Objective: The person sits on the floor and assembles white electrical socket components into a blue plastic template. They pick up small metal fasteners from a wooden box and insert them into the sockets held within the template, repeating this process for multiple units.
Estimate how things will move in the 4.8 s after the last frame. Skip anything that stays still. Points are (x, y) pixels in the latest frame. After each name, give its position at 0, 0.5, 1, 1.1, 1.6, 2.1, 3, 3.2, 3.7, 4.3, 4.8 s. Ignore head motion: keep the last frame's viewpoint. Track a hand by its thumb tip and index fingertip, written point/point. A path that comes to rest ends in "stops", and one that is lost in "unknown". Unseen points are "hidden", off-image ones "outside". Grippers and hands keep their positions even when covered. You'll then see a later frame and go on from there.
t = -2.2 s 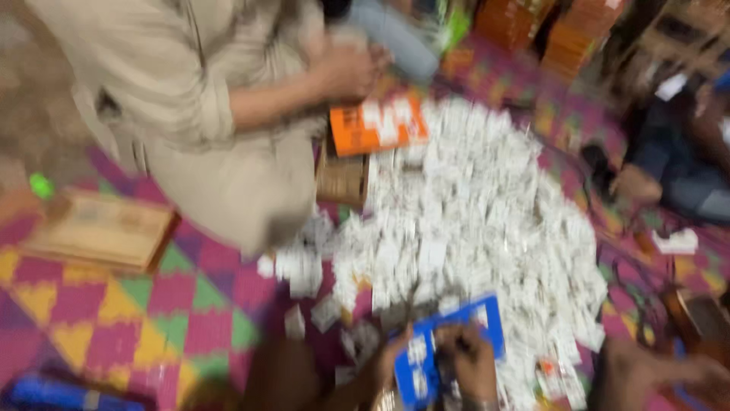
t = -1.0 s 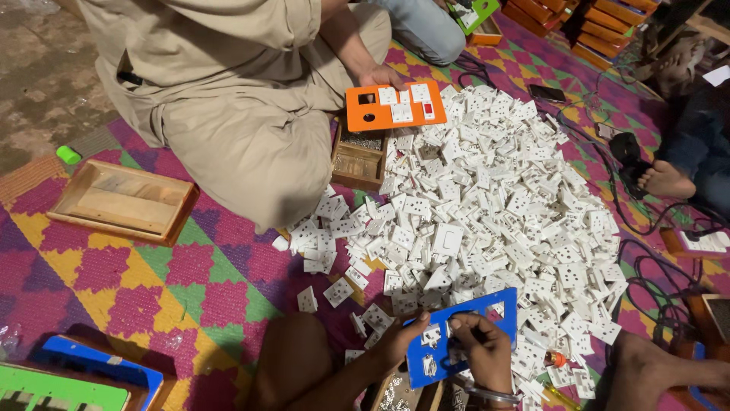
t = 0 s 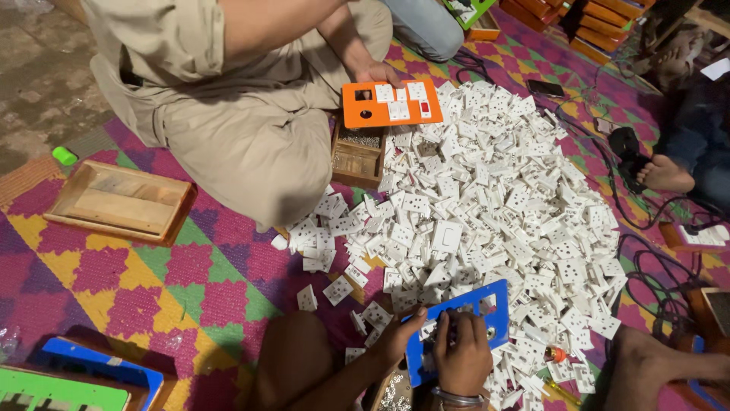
blue plastic switchboard plate: (456, 332) (457, 330) (473, 326) (488, 340) (445, 302) (446, 307) (476, 326) (477, 325) (474, 323) (474, 329) (509, 342)
left hand: (424, 309)/(438, 313) (421, 306)/(436, 309) (445, 352)/(453, 330) (458, 391)/(470, 357) (391, 296)/(413, 294) (399, 297)/(420, 294) (433, 319)/(452, 319) (433, 321)/(451, 321) (432, 322)/(449, 317) (437, 329)/(454, 325) (469, 402)/(478, 350)
right hand: (446, 314)/(452, 315) (445, 319)/(445, 307) (484, 357)/(473, 351) (481, 367)/(469, 363) outside/(429, 399) outside/(401, 406) (468, 325)/(467, 323) (468, 325)/(467, 322) (463, 327)/(468, 326) (477, 326)/(481, 332) (529, 349)/(531, 348)

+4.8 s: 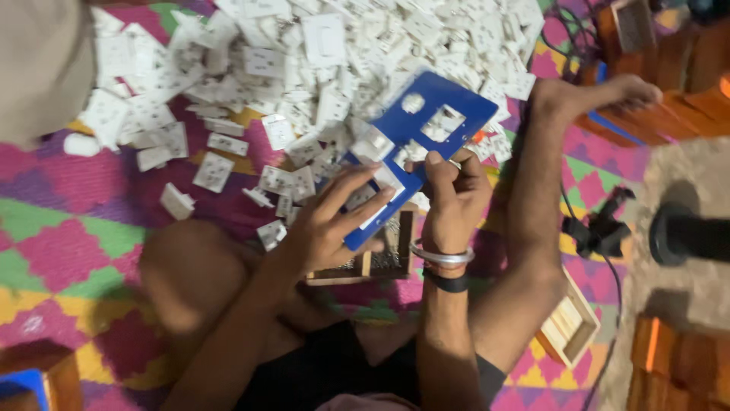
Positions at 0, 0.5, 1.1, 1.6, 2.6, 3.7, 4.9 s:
blue plastic switchboard plate: (408, 158) (314, 135) (344, 143) (344, 146) (345, 150) (341, 145) (362, 167)
white five-pin socket: hidden (404, 172) (394, 181) (369, 167) (371, 170) (369, 163) (381, 186)
left hand: (374, 241)/(373, 182) (232, 152)/(265, 128) (270, 148)/(299, 133) (267, 146)/(299, 131) (276, 144)/(311, 133) (268, 145)/(296, 131) (297, 157)/(327, 149)
right hand: (432, 157)/(435, 154) (409, 160)/(396, 161) (411, 191)/(414, 181) (388, 202)/(397, 206) (393, 207)/(387, 198) (381, 231)/(385, 230) (389, 176)/(388, 174)

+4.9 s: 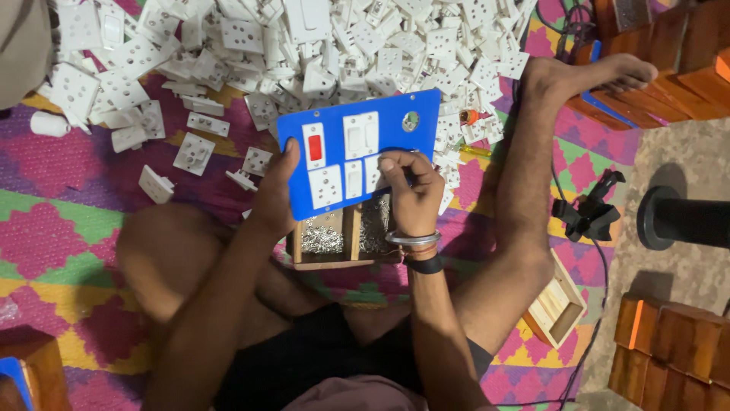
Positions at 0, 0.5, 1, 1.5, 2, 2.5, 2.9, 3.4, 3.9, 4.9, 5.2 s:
blue plastic switchboard plate: (358, 152) (356, 144) (354, 145) (392, 153) (380, 167) (300, 113) (328, 119) (321, 94) (338, 105) (341, 129) (358, 139)
white five-pin socket: (378, 172) (379, 166) (378, 166) (397, 167) (384, 164) (275, 84) (311, 101) (302, 85) (330, 98) (330, 120) (353, 131)
left hand: (290, 142)/(322, 134) (283, 147)/(313, 136) (276, 145)/(313, 133) (366, 231)/(357, 166) (332, 221)/(354, 161) (231, 149)/(257, 141) (262, 156)/(288, 145) (257, 148)/(285, 126) (302, 134)/(321, 139) (283, 153)/(309, 149) (305, 159)/(326, 162)
right hand: (385, 162)/(384, 160) (383, 156)/(392, 163) (394, 160)/(412, 156) (454, 160)/(464, 131) (394, 84)/(416, 73) (364, 212)/(362, 210) (332, 246)/(330, 247) (384, 199)/(381, 194) (328, 182)/(329, 177) (394, 170)/(397, 166) (384, 143)/(386, 139)

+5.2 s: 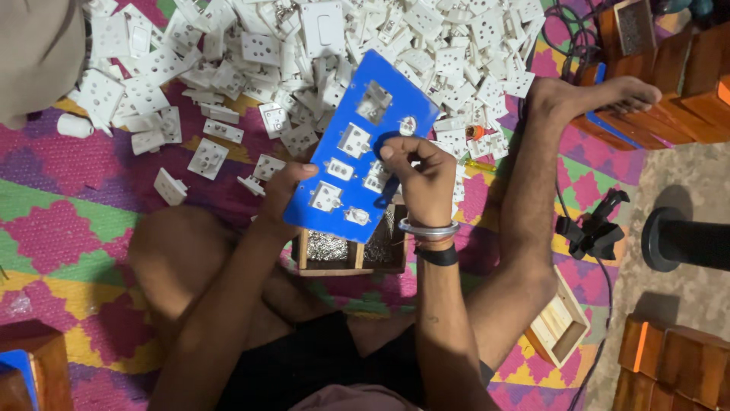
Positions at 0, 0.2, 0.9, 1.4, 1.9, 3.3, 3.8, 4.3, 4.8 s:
blue plastic switchboard plate: (359, 148) (360, 149) (362, 151) (362, 153) (389, 163) (354, 152) (357, 154) (365, 160) (368, 161)
white five-pin socket: (355, 140) (356, 143) (357, 144) (359, 146) hidden (377, 171) (380, 174) (383, 178) (387, 172)
left hand: (307, 167)/(328, 170) (312, 173)/(337, 163) (317, 168)/(342, 158) (314, 172)/(339, 167) (350, 218)/(368, 171) (289, 138)/(322, 131) (294, 141)/(325, 133) (302, 146)/(334, 137) (303, 154)/(302, 132)
right hand: (385, 152)/(387, 148) (380, 153)/(378, 152) (376, 156)/(379, 155) (360, 169)/(377, 159) (409, 175)/(404, 163) (378, 245)/(386, 245) (395, 204)/(390, 194) (388, 197)/(389, 196) (436, 184)/(434, 179)

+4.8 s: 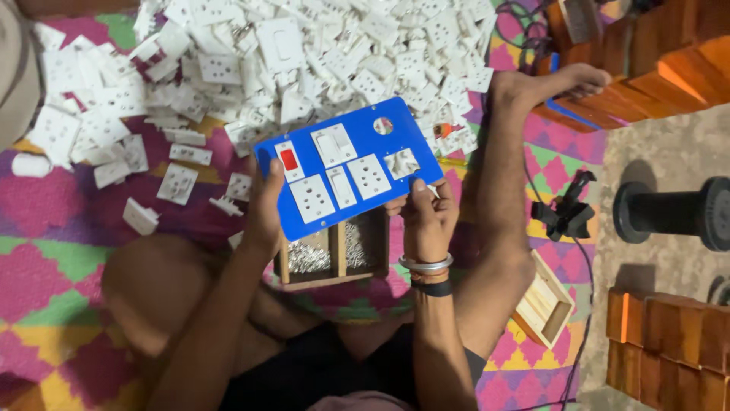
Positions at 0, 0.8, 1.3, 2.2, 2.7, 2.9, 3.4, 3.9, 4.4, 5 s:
blue plastic switchboard plate: (348, 167) (339, 136) (309, 132) (336, 134) (338, 136) (338, 138) (338, 143) (342, 147) (341, 151) (344, 153)
white five-pin socket: (368, 176) (326, 130) (292, 118) (326, 134) (330, 135) (331, 137) (336, 143) (337, 148) hidden hidden
left hand: (281, 165)/(280, 142) (301, 194)/(306, 140) (278, 183)/(275, 125) (303, 192)/(307, 133) (307, 193)/(311, 133) (308, 195)/(313, 134) (314, 197)/(318, 140) (315, 197)/(324, 139) (318, 199)/(328, 141) (320, 201)/(330, 145)
right hand: (418, 184)/(416, 180) (365, 141)/(373, 139) (321, 263)/(330, 243) (364, 193)/(364, 181) (362, 192)/(360, 179) (363, 202)/(365, 193) (366, 200)/(369, 194) (347, 148)/(344, 137) (344, 151)/(343, 141) (340, 154)/(346, 148)

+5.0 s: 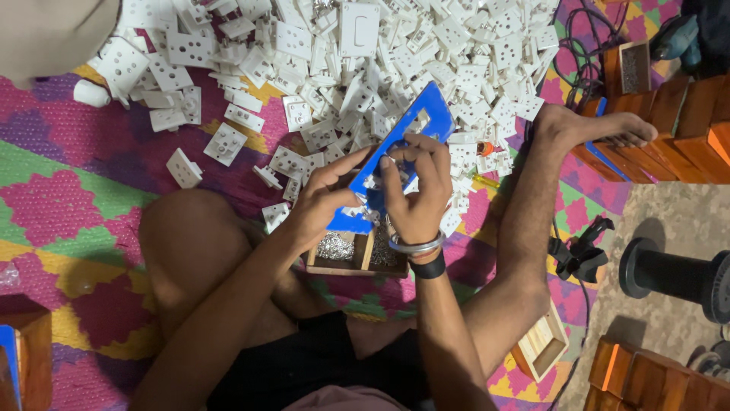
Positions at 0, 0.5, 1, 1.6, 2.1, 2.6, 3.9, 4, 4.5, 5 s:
blue plastic switchboard plate: (390, 160) (392, 166) (438, 169) (348, 137) (341, 124) (332, 108) (371, 149) (364, 152) (340, 121) (355, 136)
white five-pin socket: hidden hidden hidden (369, 164) (367, 150) (360, 130) (394, 173) (387, 175) (363, 144) (376, 158)
narrow white rocker switch: hidden hidden hidden hidden hidden hidden (429, 169) (420, 175) (391, 138) (403, 156)
left hand: (356, 202)/(377, 148) (359, 205)/(380, 155) (375, 224)/(408, 185) (269, 117)/(298, 106) (275, 120)/(298, 104) (266, 113)/(288, 96) (306, 142)/(334, 136) (300, 139)/(329, 130) (268, 120)/(294, 107) (286, 127)/(311, 118)
right hand: (391, 160)/(398, 156) (407, 150)/(421, 147) (462, 159)/(495, 144) (433, 196)/(446, 177) (442, 133)/(459, 122) (423, 139)/(431, 133) (421, 177)/(433, 167) (422, 178)/(428, 165) (432, 136)/(445, 119) (461, 171)/(459, 158)

